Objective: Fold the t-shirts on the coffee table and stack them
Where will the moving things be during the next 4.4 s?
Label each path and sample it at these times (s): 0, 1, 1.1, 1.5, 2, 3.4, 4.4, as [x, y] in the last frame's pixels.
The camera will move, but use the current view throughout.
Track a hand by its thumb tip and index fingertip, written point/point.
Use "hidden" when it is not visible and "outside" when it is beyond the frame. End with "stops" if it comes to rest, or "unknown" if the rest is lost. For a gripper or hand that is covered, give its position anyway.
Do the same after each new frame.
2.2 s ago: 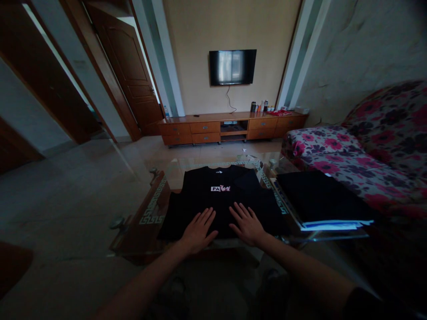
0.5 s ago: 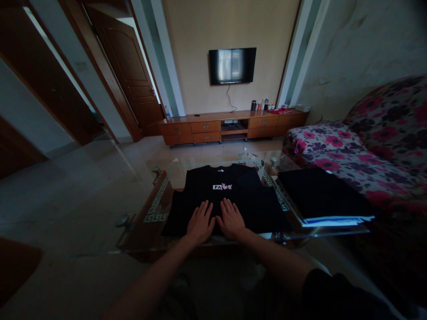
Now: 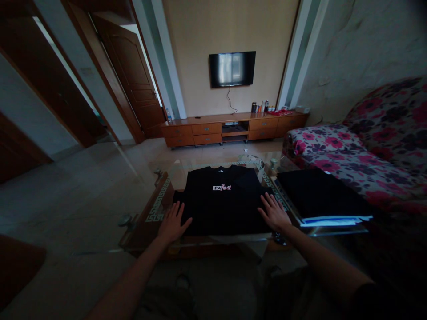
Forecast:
black t-shirt with chest logo: [223, 202] [223, 208] [223, 208] [223, 210] [223, 214] [225, 221] [224, 221]
left hand: [191, 218]/[183, 204] [188, 211]/[184, 200] [187, 204]/[182, 196] [187, 188]/[183, 184] [187, 182]/[187, 176] [170, 220]/[168, 218] [177, 217]/[175, 211]
right hand: [258, 208]/[261, 196] [256, 205]/[259, 194] [256, 199]/[260, 191] [254, 182]/[257, 177] [253, 175]/[252, 169] [278, 207]/[276, 206] [274, 209]/[273, 198]

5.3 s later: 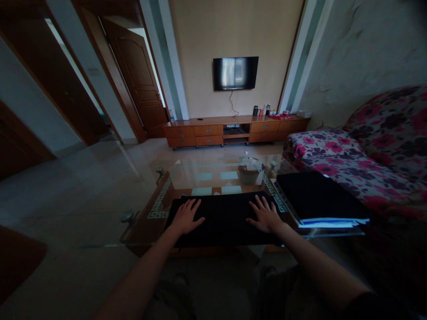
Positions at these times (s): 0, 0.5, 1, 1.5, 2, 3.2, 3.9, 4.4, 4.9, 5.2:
left hand: [203, 218]/[200, 201] [191, 212]/[188, 200] [183, 199]/[182, 193] [183, 195]/[185, 193] [184, 202]/[191, 192] [220, 208]/[221, 196] [198, 209]/[192, 196] [198, 202]/[196, 193] [213, 217]/[213, 202] [219, 222]/[223, 208]
right hand: [247, 219]/[250, 202] [246, 221]/[245, 212] [257, 196]/[255, 191] [257, 192]/[257, 191] [257, 197]/[257, 190] [220, 206]/[222, 195] [251, 204]/[258, 192] [252, 200]/[257, 190] [239, 213]/[241, 199] [233, 217]/[231, 204]

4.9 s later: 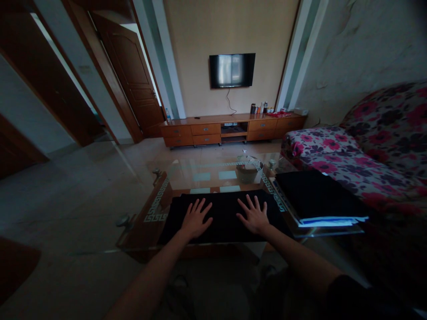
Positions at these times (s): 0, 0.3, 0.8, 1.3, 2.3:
left hand: [212, 219]/[212, 204] [218, 225]/[222, 210] [197, 211]/[193, 200] [185, 207]/[177, 200] [180, 207]/[181, 205]
right hand: [238, 214]/[240, 199] [232, 219]/[230, 205] [252, 205]/[254, 194] [252, 204]/[256, 193] [243, 202]/[243, 193]

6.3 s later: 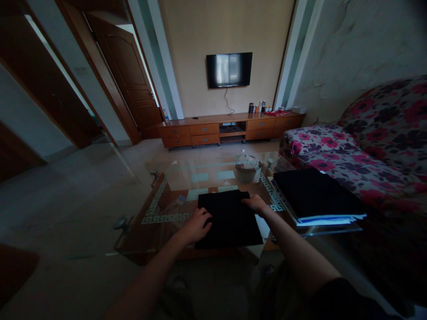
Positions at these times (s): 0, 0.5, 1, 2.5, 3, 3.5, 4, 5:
left hand: [211, 223]/[214, 218] [209, 217]/[209, 213] [204, 201]/[206, 196] [209, 214]/[207, 211] [217, 209]/[213, 201] [223, 216]/[217, 204] [219, 210]/[220, 197] [218, 214]/[216, 213]

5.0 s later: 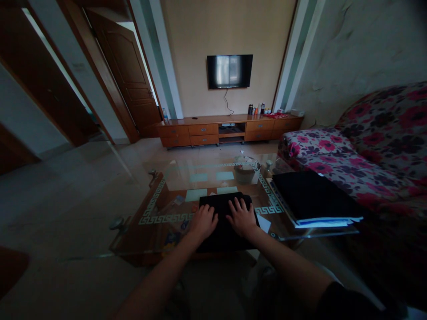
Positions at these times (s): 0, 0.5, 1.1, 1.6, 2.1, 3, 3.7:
black t-shirt with chest logo: [227, 222] [227, 210] [226, 211] [228, 211] [230, 217] [285, 174] [307, 175]
left hand: [217, 215]/[215, 214] [219, 215]/[219, 205] [215, 215]/[211, 203] [209, 226]/[208, 218] [197, 232]/[190, 235] [199, 235]/[194, 234] [200, 234]/[194, 234]
right hand: [228, 215]/[230, 202] [226, 210]/[228, 197] [233, 207]/[237, 195] [242, 205]/[248, 205] [244, 199]/[248, 202] [275, 147]/[284, 142] [305, 144]/[317, 141]

